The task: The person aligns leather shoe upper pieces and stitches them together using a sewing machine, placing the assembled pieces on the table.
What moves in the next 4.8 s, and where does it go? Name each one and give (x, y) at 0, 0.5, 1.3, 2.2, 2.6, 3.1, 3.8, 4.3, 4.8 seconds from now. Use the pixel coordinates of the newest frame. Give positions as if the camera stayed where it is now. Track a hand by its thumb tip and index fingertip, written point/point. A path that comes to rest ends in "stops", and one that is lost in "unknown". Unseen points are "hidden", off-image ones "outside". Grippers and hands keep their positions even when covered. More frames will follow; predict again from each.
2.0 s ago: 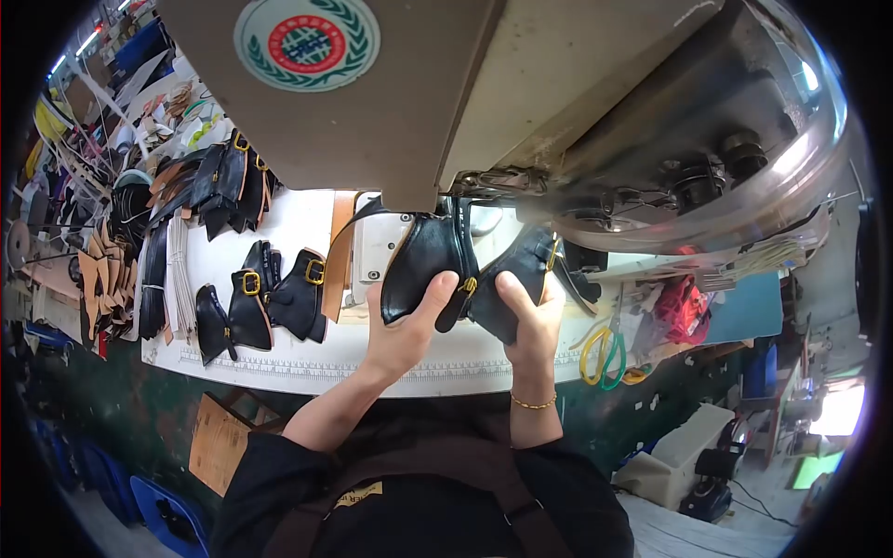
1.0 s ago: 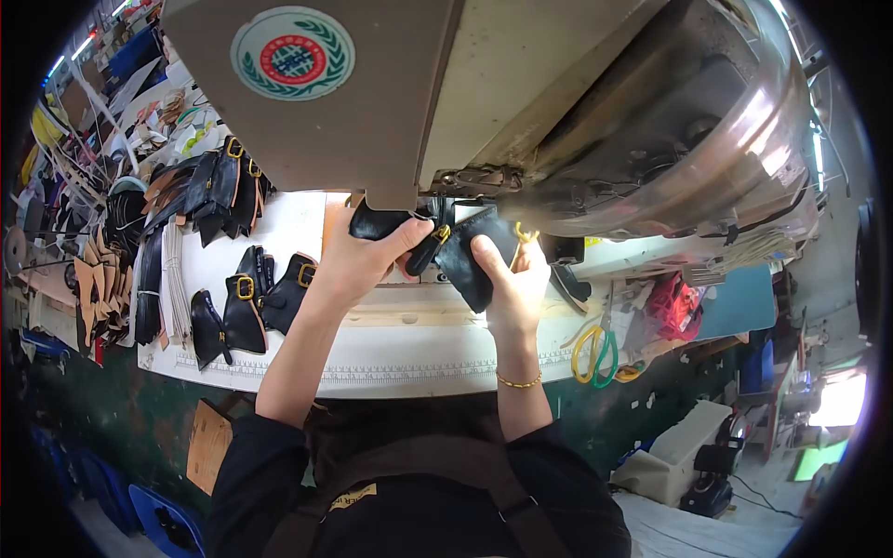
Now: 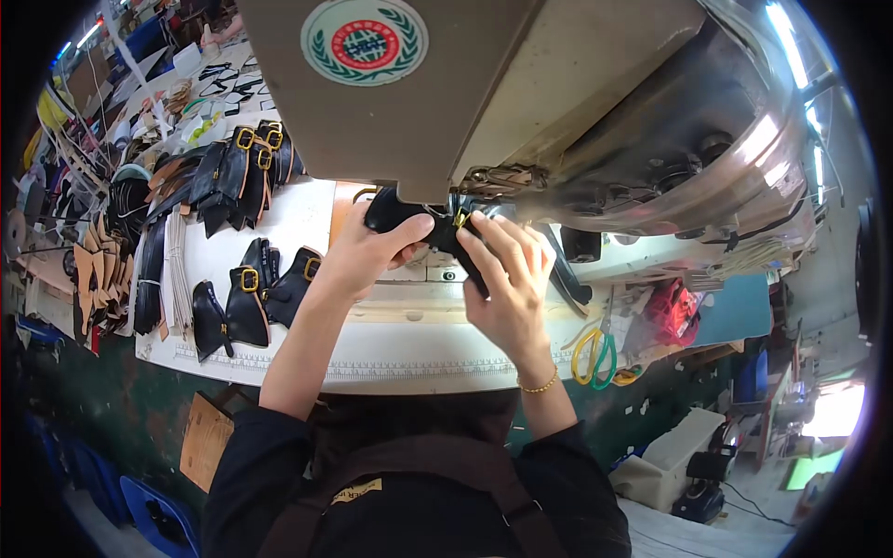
black leather shoe upper with gold buckle and zipper: (449, 226) (431, 216) (455, 246) (424, 244) (427, 241) (435, 236) (431, 227) (439, 217) (442, 212)
left hand: (425, 222)/(422, 217) (428, 214)/(429, 219) (409, 238)/(418, 239) (429, 247)/(432, 244) (437, 236)/(434, 226) (431, 236)/(433, 229) (445, 245)/(443, 239) (434, 223)/(433, 219) (430, 212)/(431, 206)
right hand: (473, 268)/(472, 243) (516, 234)/(486, 218) (481, 278)/(464, 249) (485, 257)/(468, 239) (488, 247)/(473, 225) (493, 235)/(487, 213) (468, 245)/(458, 252) (467, 236)/(472, 227) (467, 231)/(466, 214)

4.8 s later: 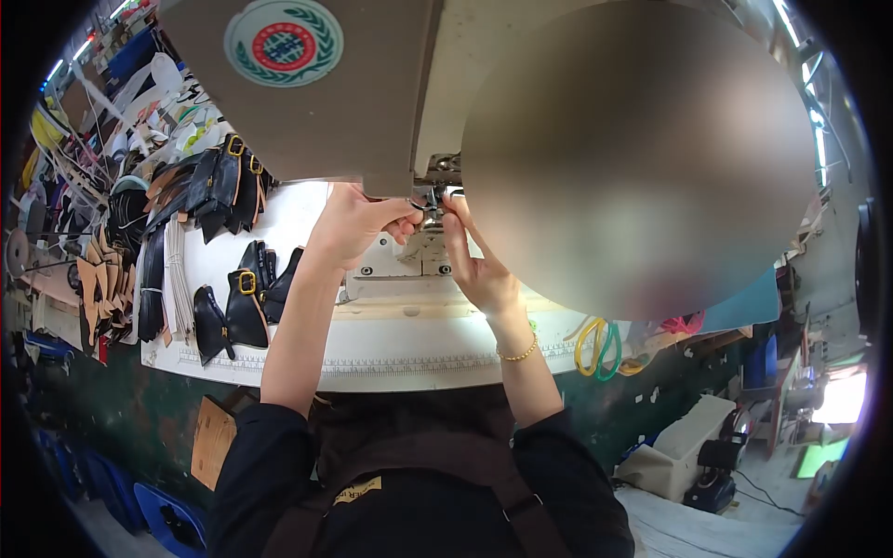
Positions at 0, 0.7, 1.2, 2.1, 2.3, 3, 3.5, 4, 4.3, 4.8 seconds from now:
black leather shoe upper with gold buckle and zipper: (427, 205) (427, 204) (407, 214) (372, 232) (377, 224) (376, 228) (382, 242) (413, 266) (401, 265) (397, 265)
left hand: (415, 205)/(416, 200) (410, 209)/(413, 200) (418, 221)/(434, 180) (410, 226)/(389, 209) (406, 212)/(395, 197) (401, 207)/(407, 175) (410, 210)/(401, 200) (411, 224)/(382, 233) (410, 229)/(393, 244) (405, 215)/(413, 225)
right hand: (454, 223)/(452, 206) (452, 230)/(445, 203) (466, 224)/(469, 202) (436, 232)/(423, 241) (435, 229)/(421, 246) (438, 226)/(420, 244) (422, 239)/(414, 254) (425, 260)/(413, 273) (419, 264)/(418, 281) (428, 270)/(419, 286)

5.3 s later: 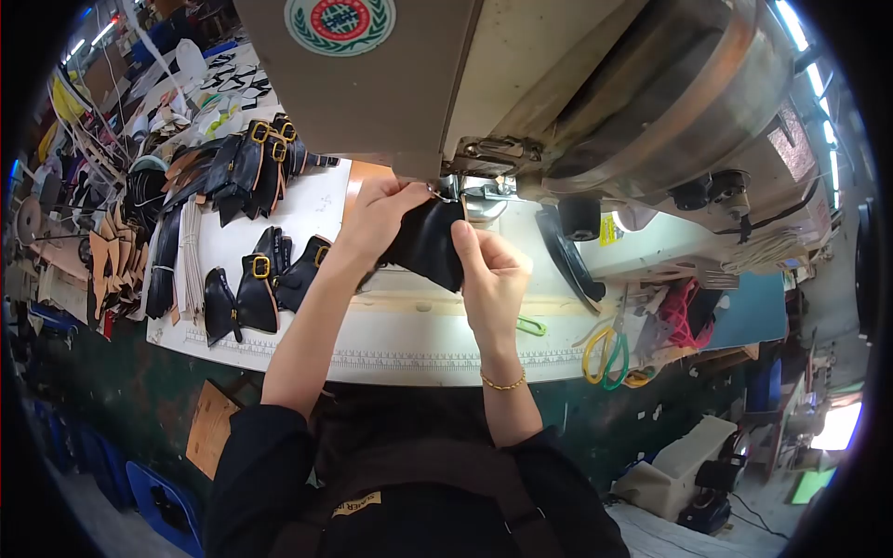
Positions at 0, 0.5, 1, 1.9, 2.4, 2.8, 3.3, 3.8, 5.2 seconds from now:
black leather shoe upper with gold buckle and zipper: (424, 237) (424, 211) (424, 205) (269, 79) (233, 170) (224, 177) stops
black leather shoe upper with gold buckle and zipper: (297, 272) (297, 272) (297, 272) (297, 272) (297, 272) (299, 289) (364, 297) (358, 331) (409, 250)
left hand: (422, 188)/(429, 195) (424, 157)/(423, 122) (429, 137)/(417, 103) (238, 57)/(260, 68) (250, 143)/(222, 142) (236, 253)/(215, 229) (274, 321)/(249, 289) (354, 306)/(359, 303) (430, 189)/(426, 177)
right hand: (461, 231)/(450, 247) (450, 223)/(444, 242) (457, 222)/(450, 237) (475, 288)/(469, 304) (378, 309)/(382, 310) (309, 270)/(308, 244) (382, 328)/(390, 319) (379, 368)/(380, 349) (448, 236)/(439, 241)

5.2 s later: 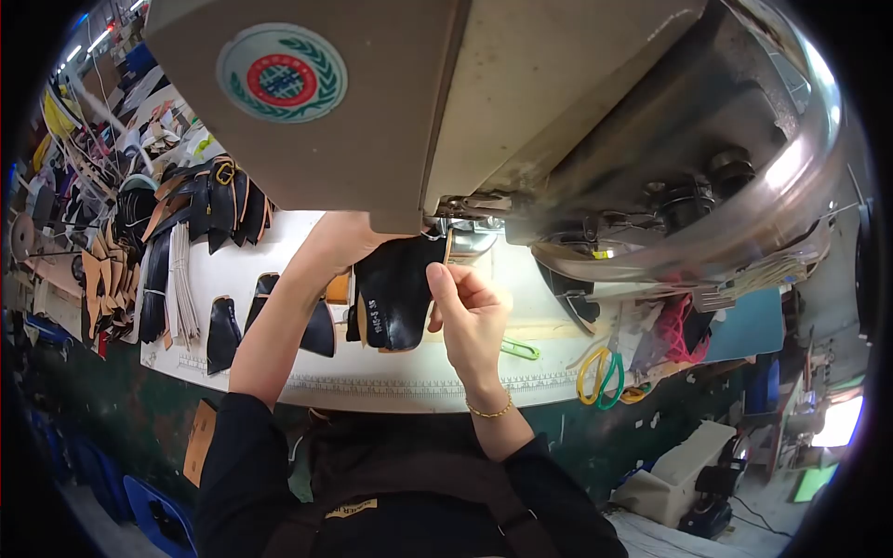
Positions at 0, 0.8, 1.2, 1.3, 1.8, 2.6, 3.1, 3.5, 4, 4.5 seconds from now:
black leather shoe upper with gold buckle and zipper: (396, 290) (426, 276) (430, 274) (430, 274) (409, 265) (401, 256) stops
black leather strap: (564, 290) (564, 290) (564, 290) (564, 290) (552, 253) (467, 277) (462, 274) (465, 277) (460, 275) (498, 275)
black leather strap with tan underside: hidden hidden hidden hidden hidden (501, 349) (505, 348) (518, 354) (515, 357) (511, 328)
left hand: (416, 227)/(412, 212) (407, 247)/(403, 244) (416, 264)/(401, 280) (405, 292)/(399, 310) (421, 273)/(449, 260) (419, 290)/(421, 267) (416, 288)/(420, 270) (422, 290)/(424, 275) (424, 288)/(424, 282) (437, 287)/(431, 279)
right hand: (436, 273)/(427, 277) (456, 265)/(441, 273) (517, 260)/(512, 262) (546, 253)/(551, 251) (566, 251)/(570, 248) (478, 270)/(475, 271) (472, 266)/(471, 275) (464, 274)/(468, 277) (456, 271)/(461, 271) (491, 286)/(513, 253)

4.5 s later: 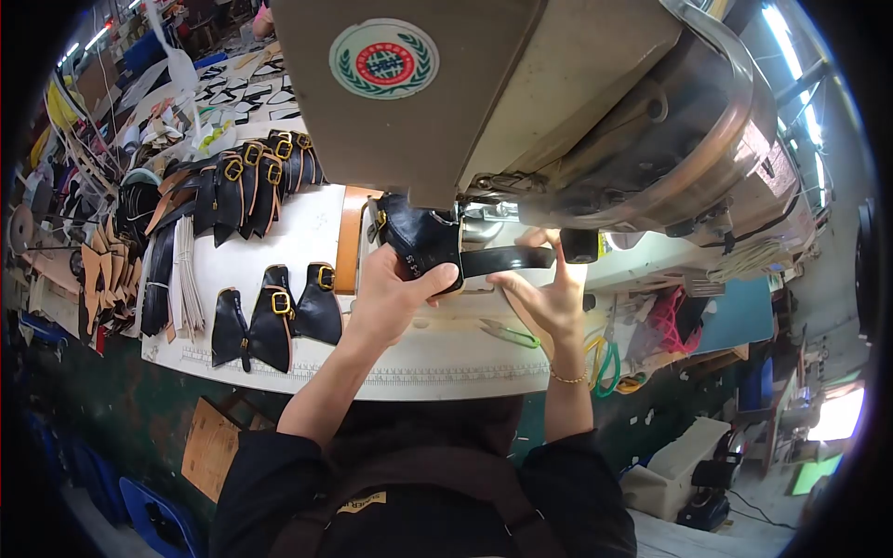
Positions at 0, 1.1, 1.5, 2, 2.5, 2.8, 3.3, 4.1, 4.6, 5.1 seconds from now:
black leather shoe upper with gold buckle and zipper: (420, 240) (439, 233) (440, 227) (433, 219) (412, 212) (378, 221) (378, 229) (436, 286) (467, 281) (463, 263)
black leather strap: (505, 259) (509, 213) (506, 207) (499, 209) hidden hidden hidden (381, 212) (391, 214) (398, 206)
left hand: (451, 269)/(445, 262) (444, 232)/(440, 227) (437, 218)/(436, 213) (434, 217)/(437, 209) (428, 209)/(435, 222) (420, 226)/(431, 258) (436, 224)/(438, 274) (422, 281)/(415, 251) (452, 281)/(445, 255) (443, 250)/(435, 231)
right hand: (498, 271)/(518, 240) (498, 251)/(475, 231) (500, 241)/(481, 222) (504, 249)/(483, 225) (516, 248)/(523, 223) (508, 249)/(507, 231) (513, 250)/(514, 240) (468, 318)/(450, 306) (512, 288)/(512, 278) (501, 274)/(507, 269)

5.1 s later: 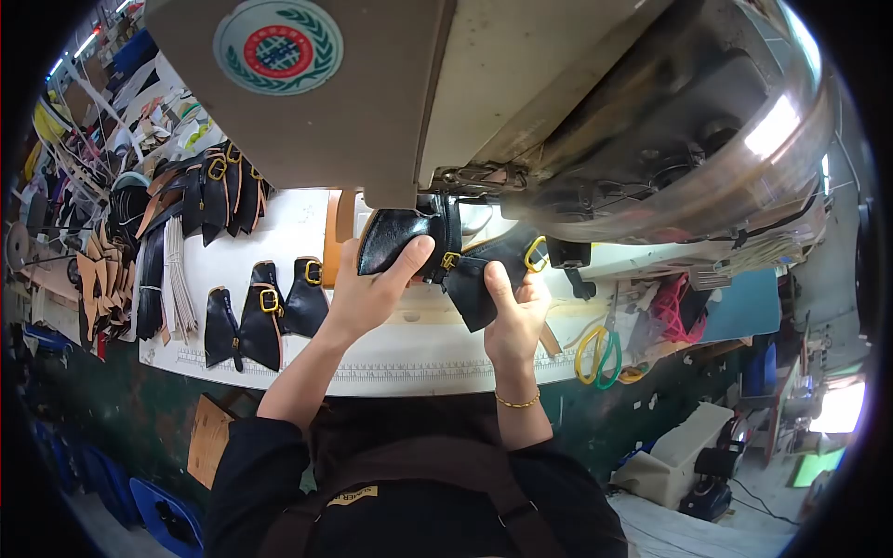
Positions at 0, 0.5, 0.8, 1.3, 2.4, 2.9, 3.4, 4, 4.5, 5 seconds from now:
black leather shoe upper with gold buckle and zipper: (446, 258) (446, 242) (445, 229) (435, 222) (448, 252) (440, 245) (407, 248) (417, 239) stops
black leather strap: (346, 212) hidden hidden hidden hidden hidden (346, 203) stops
left hand: (423, 246)/(415, 225) (414, 224)/(413, 220) (415, 230)/(413, 220) (408, 222)/(401, 199) (387, 195)/(393, 186) (460, 283)/(468, 272) (407, 241)/(411, 243) (415, 233)/(415, 243) (412, 229)/(412, 239) (429, 262)/(428, 260)
right hand: (489, 269)/(496, 262) (489, 247)/(500, 236) (501, 234)/(523, 231) (462, 225)/(489, 208) (483, 267)/(461, 226) (474, 281)/(463, 218) (460, 274)/(454, 237) (494, 254)/(469, 225) (501, 239)/(477, 217) (455, 263)/(451, 271)

